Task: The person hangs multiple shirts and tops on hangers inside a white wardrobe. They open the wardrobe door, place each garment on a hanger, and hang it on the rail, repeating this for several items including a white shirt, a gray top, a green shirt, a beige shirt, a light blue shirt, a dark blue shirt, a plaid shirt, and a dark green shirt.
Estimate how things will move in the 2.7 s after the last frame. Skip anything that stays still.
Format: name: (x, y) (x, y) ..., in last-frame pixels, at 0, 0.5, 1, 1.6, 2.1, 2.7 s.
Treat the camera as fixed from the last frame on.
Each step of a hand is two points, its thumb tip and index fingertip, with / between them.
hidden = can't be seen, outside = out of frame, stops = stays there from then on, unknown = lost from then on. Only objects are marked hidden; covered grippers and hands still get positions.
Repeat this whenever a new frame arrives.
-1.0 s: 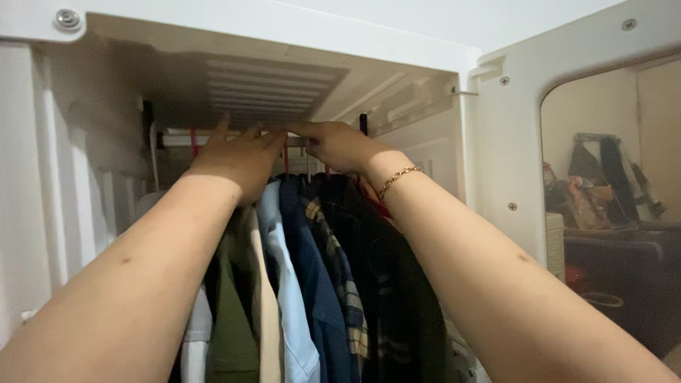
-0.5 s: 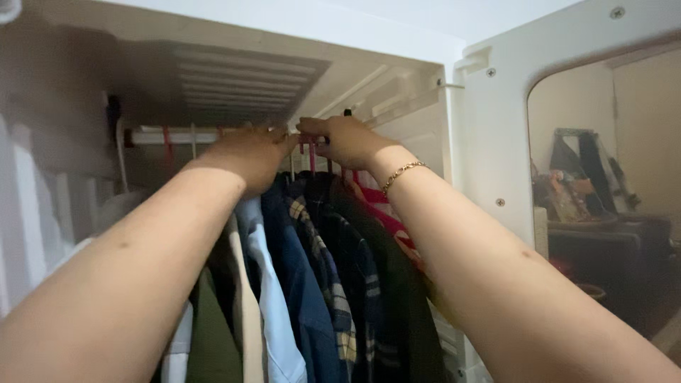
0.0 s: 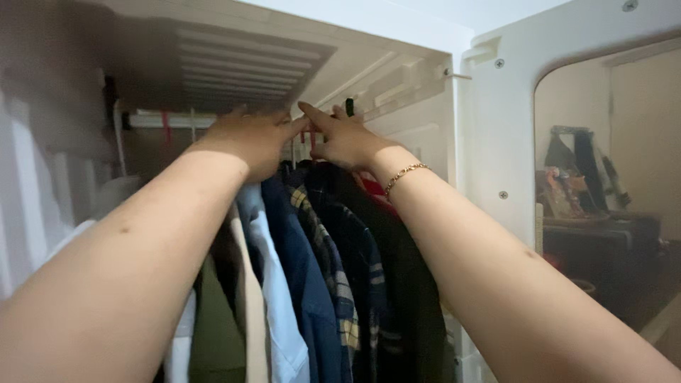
dark green shirt on hanger: (410, 287) outside stops
left hand: (262, 151)/(308, 116) (263, 219)/(211, 167) outside unknown
right hand: (307, 153)/(298, 99) (295, 180)/(308, 158) outside outside unknown

